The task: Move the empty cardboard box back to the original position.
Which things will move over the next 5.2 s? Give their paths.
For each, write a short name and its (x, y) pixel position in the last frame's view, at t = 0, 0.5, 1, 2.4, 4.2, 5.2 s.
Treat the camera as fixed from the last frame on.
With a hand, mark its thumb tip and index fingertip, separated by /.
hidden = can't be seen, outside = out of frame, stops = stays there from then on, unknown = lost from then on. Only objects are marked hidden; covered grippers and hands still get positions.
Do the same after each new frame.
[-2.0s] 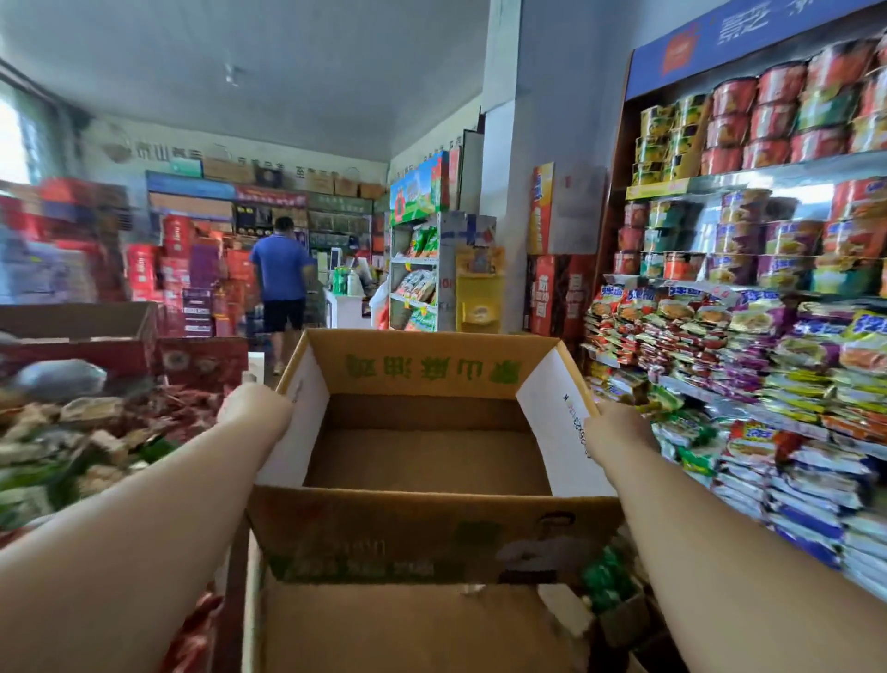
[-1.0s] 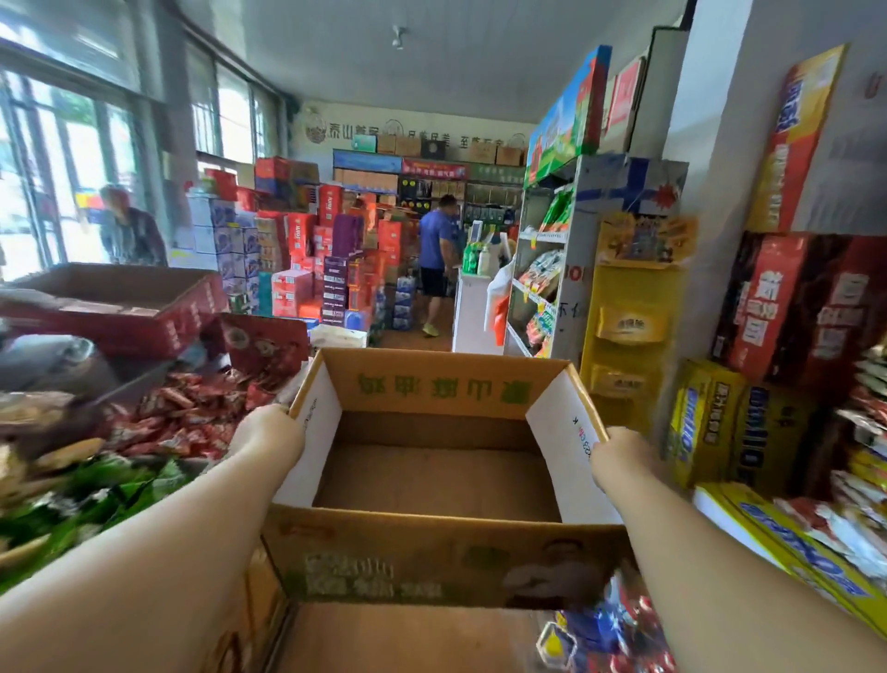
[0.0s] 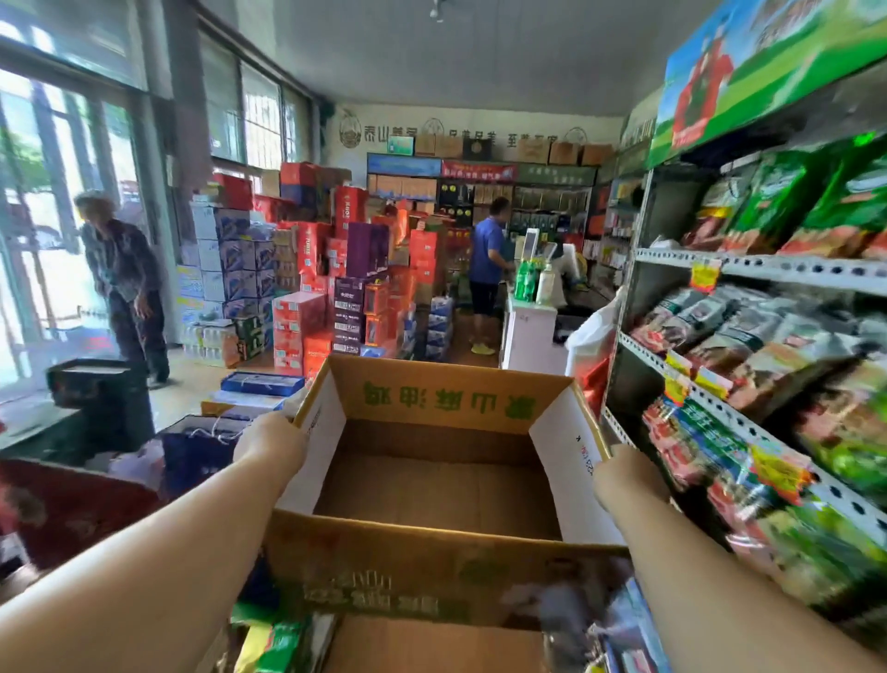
yellow cardboard box with green lettering: (443, 488) (427, 352) (436, 315) (305, 283) (216, 289) (239, 294)
left hand: (294, 419)/(302, 422) (349, 325)/(350, 329) (376, 297)/(380, 298) (268, 277)/(264, 277) (187, 280)/(189, 281) (220, 287)/(223, 289)
right hand: (604, 451)/(608, 446) (512, 335)/(514, 335) (494, 300)/(495, 301) (332, 272)/(329, 272) (248, 288)/(250, 290) (264, 295)/(268, 297)

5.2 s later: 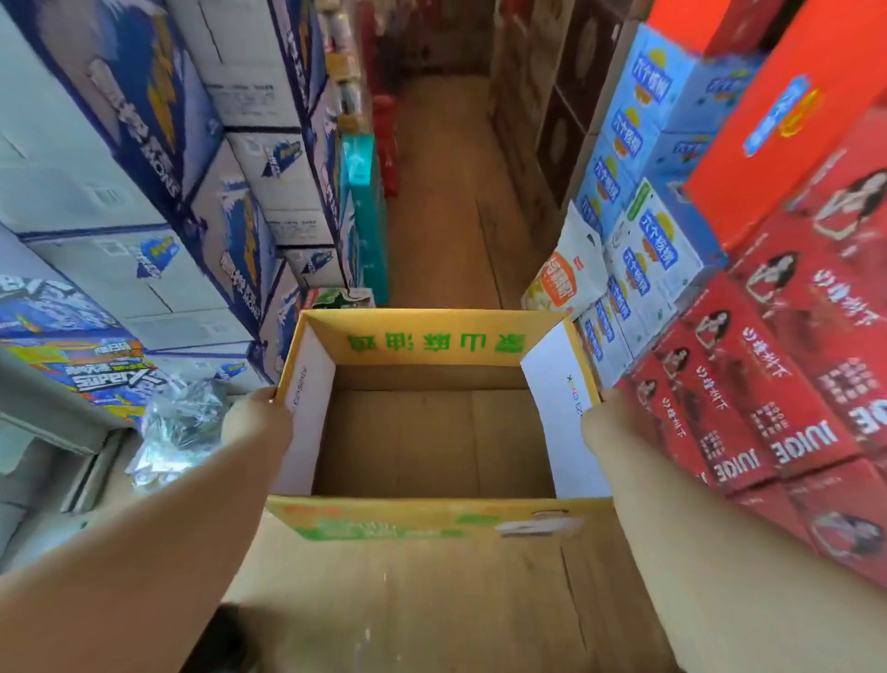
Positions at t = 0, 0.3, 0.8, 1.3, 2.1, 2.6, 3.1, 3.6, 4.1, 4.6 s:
yellow cardboard box with green lettering: (435, 425) (504, 232) (513, 60) outside outside outside outside (417, 57) (416, 77) (420, 31)
left hand: (279, 397)/(291, 385) (353, 216)/(360, 219) (391, 56)/(389, 59) outside outside outside outside/(389, 4) (389, 58)/(384, 63) (392, 81)/(382, 83) (417, 14)/(408, 19)
right hand: (605, 403)/(601, 393) (649, 240)/(649, 235) (623, 65)/(622, 66) outside outside outside outside/(464, 1) (446, 54)/(449, 59) (440, 75)/(445, 77) (442, 16)/(447, 18)

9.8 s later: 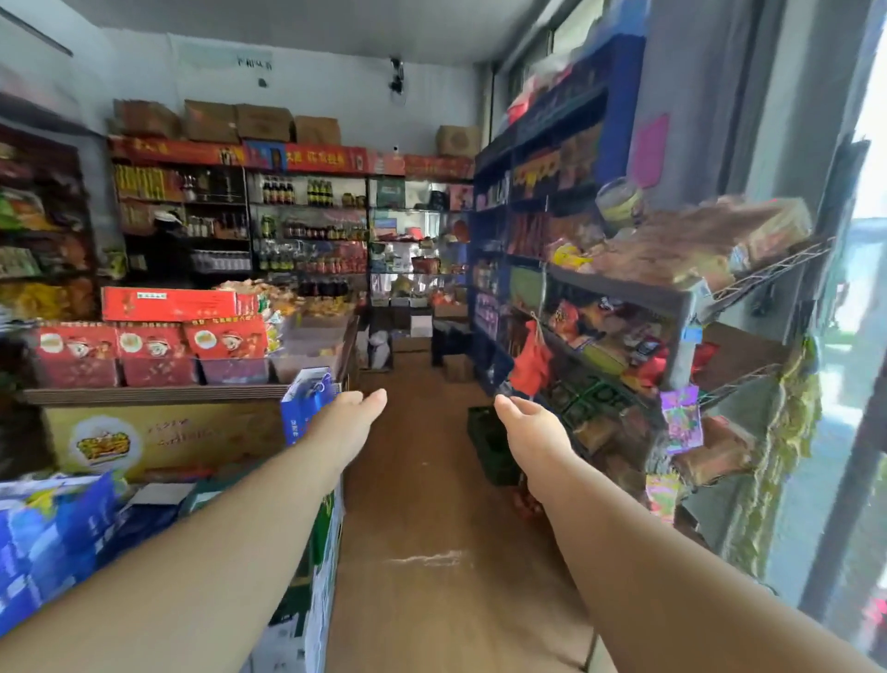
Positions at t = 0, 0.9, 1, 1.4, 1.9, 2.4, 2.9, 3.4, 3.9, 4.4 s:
left hand: (391, 379)/(372, 390) (390, 295)/(382, 303) (398, 292)/(391, 298) (415, 287)/(411, 292) (405, 278)/(401, 282) (425, 275)/(422, 279) (434, 279)/(432, 282) (450, 301)/(449, 305) (455, 332)/(453, 335) (455, 354)/(454, 354)
right hand: (499, 387)/(506, 389) (433, 302)/(439, 306) (438, 298)/(443, 302) (443, 289)/(447, 294) (430, 281)/(432, 285) (444, 280)/(447, 284) (453, 283)/(454, 287) (462, 308)/(462, 313) (465, 339)/(467, 345) (463, 362)/(465, 367)

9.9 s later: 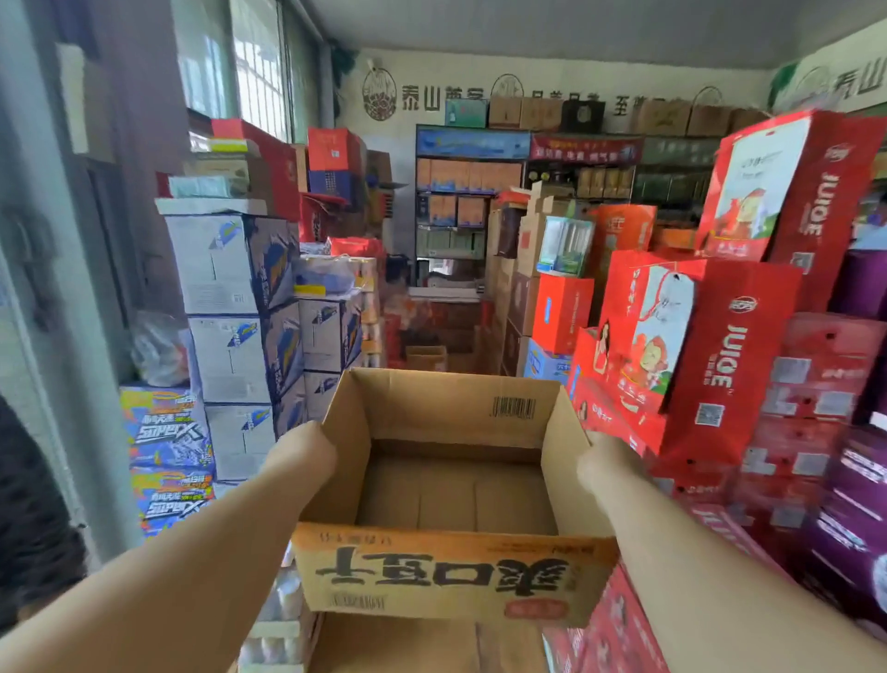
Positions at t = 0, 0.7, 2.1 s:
brown cardboard box with black lettering: (455, 497) (443, 353) (448, 302)
left hand: (319, 442)/(316, 436) (387, 327)/(384, 327) (421, 294)/(419, 295)
right hand: (595, 456)/(591, 432) (504, 335)/(506, 329) (474, 292)/(474, 293)

